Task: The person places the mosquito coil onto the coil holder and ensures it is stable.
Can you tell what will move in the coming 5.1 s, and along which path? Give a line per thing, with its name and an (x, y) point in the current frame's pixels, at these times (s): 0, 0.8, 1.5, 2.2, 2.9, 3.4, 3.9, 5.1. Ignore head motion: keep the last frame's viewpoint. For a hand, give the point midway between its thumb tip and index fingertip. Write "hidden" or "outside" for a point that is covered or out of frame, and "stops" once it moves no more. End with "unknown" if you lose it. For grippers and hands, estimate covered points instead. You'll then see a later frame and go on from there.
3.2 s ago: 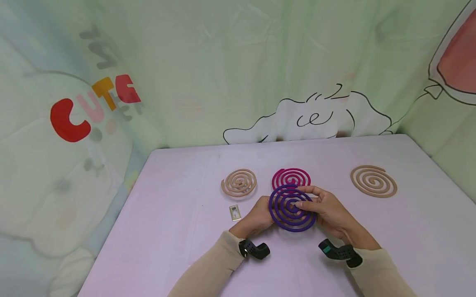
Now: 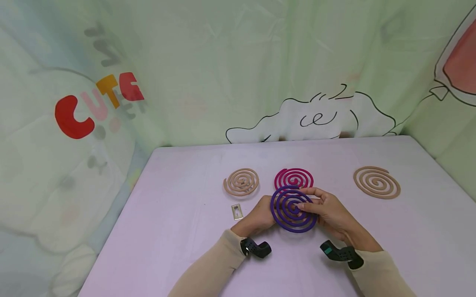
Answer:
purple mosquito coil: (295, 209) (294, 209) (296, 210) (297, 213) (300, 216) (302, 218) stops
small metal coil holder: hidden (295, 211) (296, 213) (297, 216) (301, 219) (303, 221) (303, 222) hidden
left hand: (299, 213) (302, 212) (302, 215) (302, 218) (302, 222) (302, 220) (300, 216) (300, 213)
right hand: (309, 198) (311, 198) (314, 199) (312, 202) (312, 204) (313, 205) stops

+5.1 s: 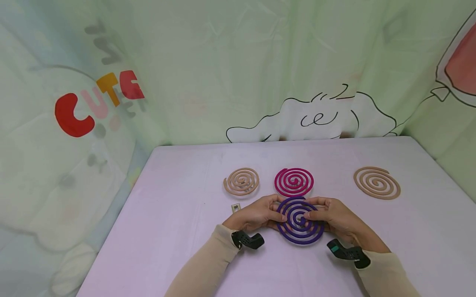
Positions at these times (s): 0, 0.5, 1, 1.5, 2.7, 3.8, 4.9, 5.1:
left hand: (300, 212) (300, 212) (300, 211) (300, 211) (296, 205) (290, 194) (287, 187) (287, 187)
right hand: (313, 209) (313, 209) (314, 209) (314, 209) (317, 202) (330, 186) (346, 180) (345, 181)

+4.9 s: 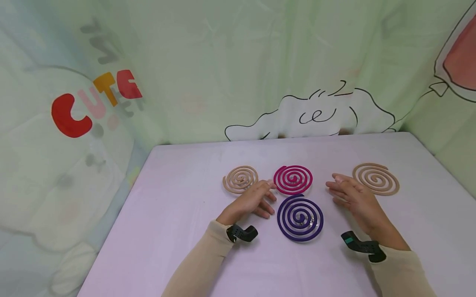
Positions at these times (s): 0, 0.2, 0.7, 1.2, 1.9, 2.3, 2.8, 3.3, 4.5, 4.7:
small metal coil holder: (236, 208) (236, 208) (236, 208) (236, 208) (236, 208) (236, 212) (235, 216) (240, 220) (260, 228) (260, 228)
left hand: (286, 185) (286, 185) (283, 182) (254, 181) (245, 202) (247, 207) (248, 212) (253, 213) (268, 223) (268, 223)
right hand: (344, 177) (344, 178) (344, 182) (345, 187) (338, 197) (338, 201) (340, 208) (336, 222) (325, 214) (325, 215)

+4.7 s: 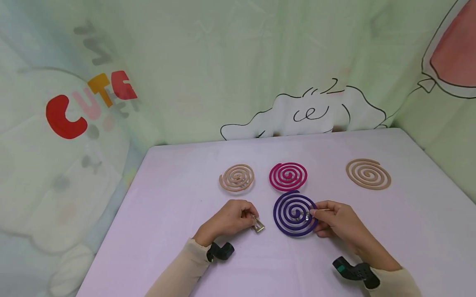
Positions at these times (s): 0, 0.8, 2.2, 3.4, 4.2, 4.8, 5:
small metal coil holder: (257, 224) (255, 228) (282, 237) (294, 237) (293, 233) stops
left hand: (265, 220) (267, 224) (290, 231) (302, 234) (300, 230) (300, 227) (300, 226)
right hand: (320, 210) (320, 208) (314, 232) (303, 231) (301, 227) stops

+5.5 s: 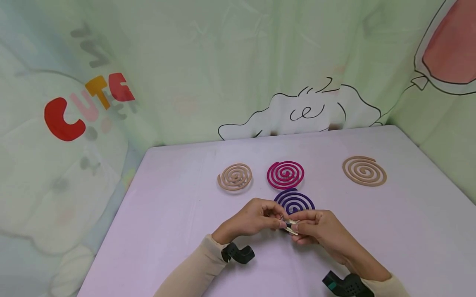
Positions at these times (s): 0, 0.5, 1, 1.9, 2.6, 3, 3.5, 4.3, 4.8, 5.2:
small metal coil holder: (290, 227) (291, 228) (293, 226) (296, 215) (298, 214) (300, 212) (301, 212) (304, 209) (307, 207) (301, 202)
left hand: (297, 222) (298, 225) (298, 223) (302, 215) (305, 213) (306, 212) (308, 211) (312, 209) (313, 208) (308, 203)

